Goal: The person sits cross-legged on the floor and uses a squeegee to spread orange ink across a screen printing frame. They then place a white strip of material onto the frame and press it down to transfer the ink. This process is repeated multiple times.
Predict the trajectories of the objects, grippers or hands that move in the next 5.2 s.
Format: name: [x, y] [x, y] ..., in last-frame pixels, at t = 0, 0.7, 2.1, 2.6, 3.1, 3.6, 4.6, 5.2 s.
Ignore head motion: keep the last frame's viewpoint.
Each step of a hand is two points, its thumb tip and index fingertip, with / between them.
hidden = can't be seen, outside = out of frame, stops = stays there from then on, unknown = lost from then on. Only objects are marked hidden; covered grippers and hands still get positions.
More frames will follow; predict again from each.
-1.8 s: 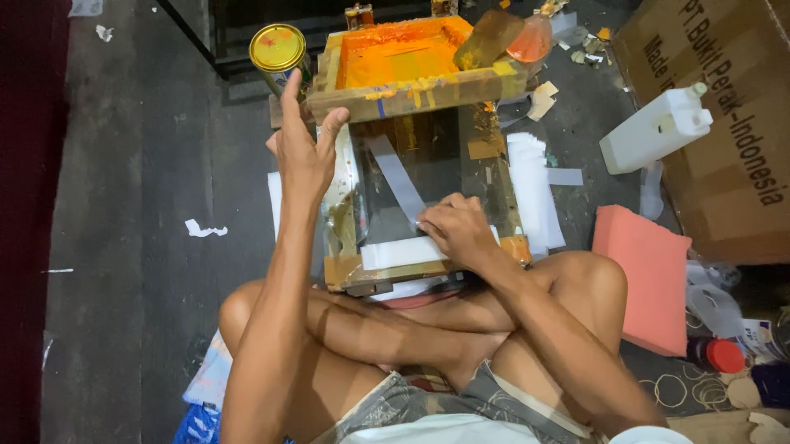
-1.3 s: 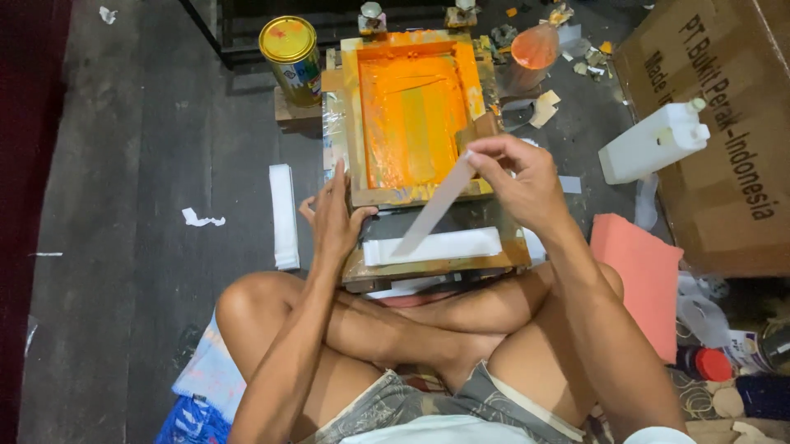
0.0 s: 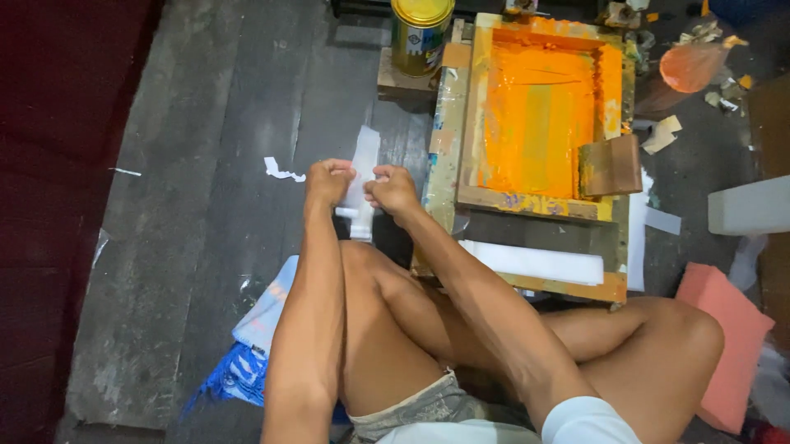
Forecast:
stack of white strips: [365, 191] [367, 184] [364, 165] [362, 171] [360, 160] [361, 162] [403, 174] [403, 174]
translucent white strip: hidden hidden hidden hidden hidden hidden [535, 262] [585, 272]
left hand: [352, 173]/[352, 166] [353, 200]/[356, 202] [357, 189]/[359, 180] [373, 194]/[358, 204] [364, 178]/[353, 187] [358, 168]/[349, 161] [512, 257]/[506, 254] [561, 264]/[563, 264]
right hand: [366, 186]/[375, 173] [379, 206]/[377, 201] [369, 193]/[368, 184] [373, 196]/[369, 192] [374, 190]/[371, 189] [395, 190]/[387, 167] [558, 270]/[560, 251] [613, 282]/[605, 280]

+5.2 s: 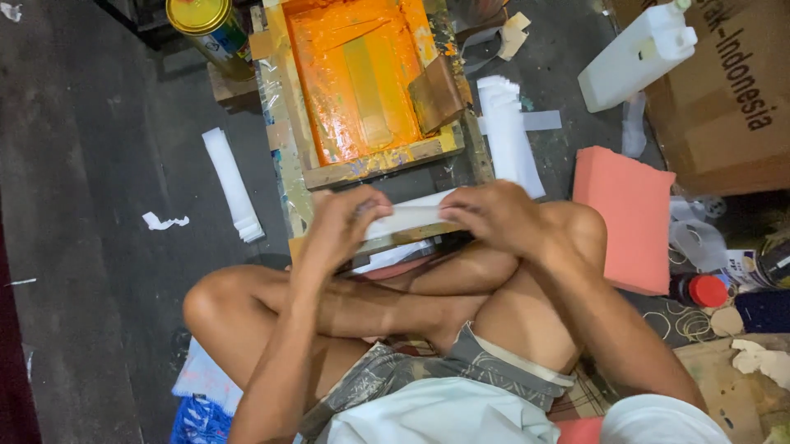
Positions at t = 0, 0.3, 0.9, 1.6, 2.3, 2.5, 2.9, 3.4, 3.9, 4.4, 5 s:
translucent white strip: [417, 212] [410, 211] [427, 207] [468, 203] [396, 200] [373, 217] [413, 203] [400, 212] [401, 228] [407, 199] [401, 206]
left hand: [391, 214]/[393, 213] [365, 215]/[364, 209] [370, 222]/[376, 223] [377, 217]/[388, 213] [375, 236]/[377, 237] [423, 225]/[424, 238] [339, 206]/[356, 193] [337, 222]/[334, 195] [395, 233]/[406, 237] [336, 217]/[346, 208] [325, 224]/[336, 213]
right hand: [446, 211]/[440, 211] [476, 199]/[461, 187] [504, 183]/[495, 174] [391, 209]/[375, 202] [457, 179]/[437, 171] [436, 190]/[416, 187] [469, 185]/[452, 179] [463, 193]/[473, 155] [452, 192]/[445, 185] [492, 170]/[487, 155] [437, 183]/[421, 178]

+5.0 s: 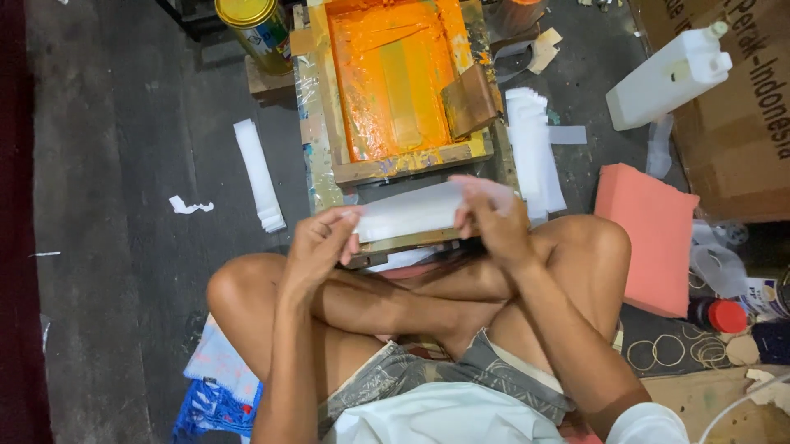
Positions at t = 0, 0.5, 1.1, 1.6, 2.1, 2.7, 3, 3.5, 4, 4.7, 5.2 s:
wooden screen printing frame with orange ink: [396, 78] [396, 78] [396, 78] [393, 72] [391, 42] [383, 22] [384, 18] [385, 16] [385, 18] [393, 64] [393, 77]
translucent white strip: [430, 205] [441, 163] [450, 162] [458, 218] [421, 163] [401, 130] [402, 125] [403, 123] [402, 123] [408, 164] hidden
left hand: [353, 217]/[365, 207] [362, 207]/[372, 196] [362, 194]/[355, 176] [342, 183]/[327, 163] [326, 132]/[304, 114] [310, 96]/[291, 82] [307, 92]/[289, 80] [307, 90]/[290, 77] [310, 92]/[292, 80] [343, 170]/[323, 151] [349, 187]/[332, 165]
right hand: [467, 184]/[451, 179] [461, 176]/[463, 173] [457, 177]/[451, 159] [473, 208]/[462, 208] [450, 162]/[457, 150] [417, 186]/[410, 175] [413, 182]/[407, 172] [411, 183]/[405, 171] [409, 184]/[404, 172] [414, 191]/[408, 184] [416, 190]/[406, 183]

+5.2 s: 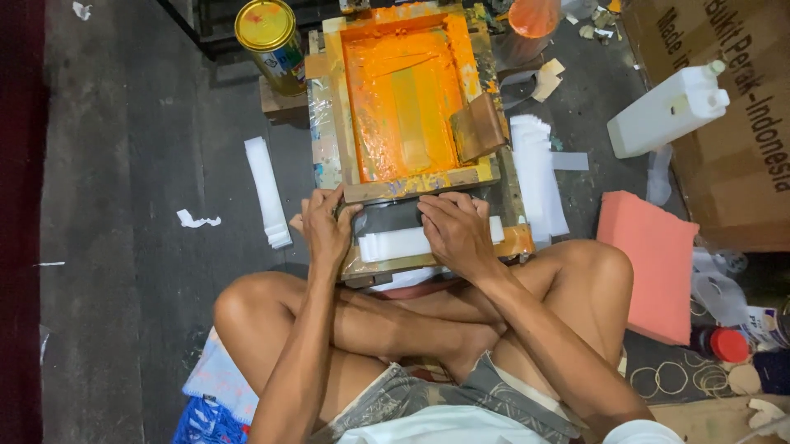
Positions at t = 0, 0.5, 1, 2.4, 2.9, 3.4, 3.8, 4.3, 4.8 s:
wooden squeegee: [478, 127] [481, 124] [431, 61] [418, 164] [417, 154] [407, 110] [403, 56] [406, 87] [417, 157]
left hand: [359, 208]/[343, 187] [352, 147]/[335, 137] [352, 119]/[336, 117] [401, 178]/[395, 168] [398, 169]/[390, 161] [392, 135]/[383, 119] [381, 85]/[378, 78] [381, 114]/[385, 98] [384, 170]/[389, 157]
right hand: [426, 215]/[416, 208] [483, 138]/[502, 126] [440, 65]/[442, 52] [433, 176]/[430, 158] [433, 165]/[436, 126] [424, 130]/[429, 89] [418, 78]/[424, 56] [424, 98]/[425, 88] [435, 164]/[439, 150]

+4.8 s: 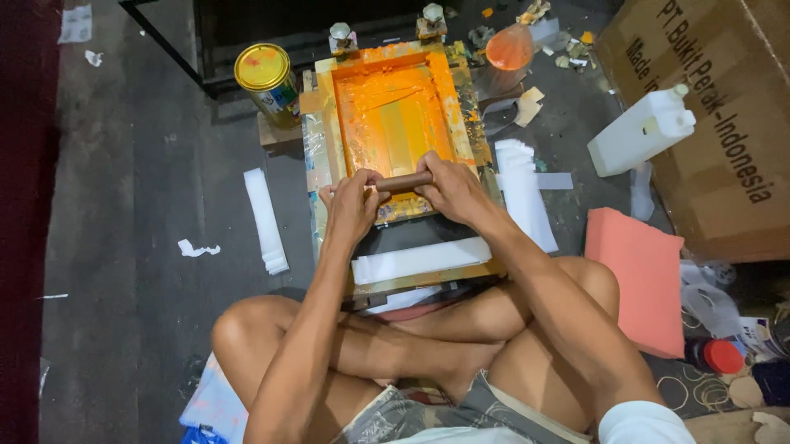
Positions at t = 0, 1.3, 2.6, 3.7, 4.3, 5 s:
wooden squeegee: [401, 183] [397, 153] [404, 175] [410, 187] [409, 187] [402, 168]
left hand: [374, 195]/[378, 183] [384, 174]/[374, 146] [377, 188]/[380, 172] [394, 200]/[386, 196] [394, 200]/[385, 196] [388, 184]/[380, 172]
right hand: [421, 188]/[423, 175] [418, 165]/[418, 127] [429, 177]/[425, 165] [427, 194]/[429, 179] [427, 194]/[429, 180] [422, 182]/[423, 147]

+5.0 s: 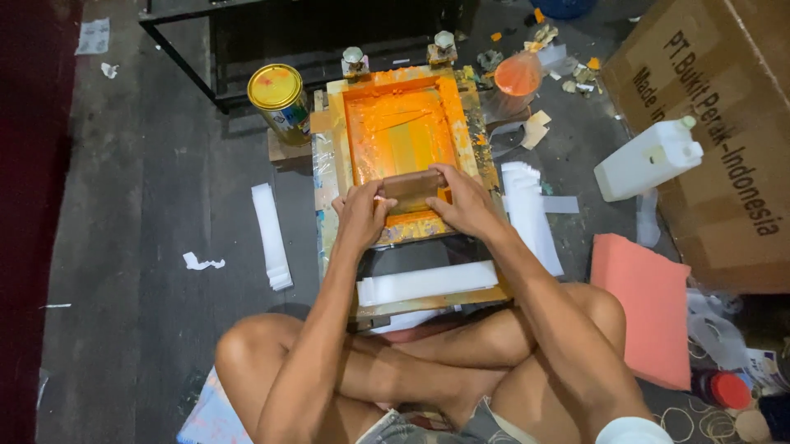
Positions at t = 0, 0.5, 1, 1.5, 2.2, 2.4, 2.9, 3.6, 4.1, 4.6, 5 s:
wooden squeegee: [410, 187] [400, 131] [404, 174] [410, 203] [409, 204] [408, 202] [403, 156] [402, 167] [412, 211] [410, 208] [409, 203]
left hand: [395, 204]/[388, 191] [376, 144]/[378, 132] [377, 187]/[380, 172] [390, 216]/[383, 207] [392, 216]/[384, 206] [392, 216]/[384, 204] [383, 173]/[376, 157] [375, 178]/[378, 165] [383, 226]/[385, 212] [389, 220]/[384, 212] [388, 216]/[383, 204]
right hand: [429, 203]/[431, 168] [417, 139]/[419, 123] [423, 174]/[425, 164] [431, 212]/[427, 192] [430, 210]/[428, 184] [430, 210]/[428, 183] [421, 171]/[421, 138] [425, 166]/[423, 156] [439, 219]/[435, 205] [438, 216]/[430, 206] [433, 214]/[424, 187]

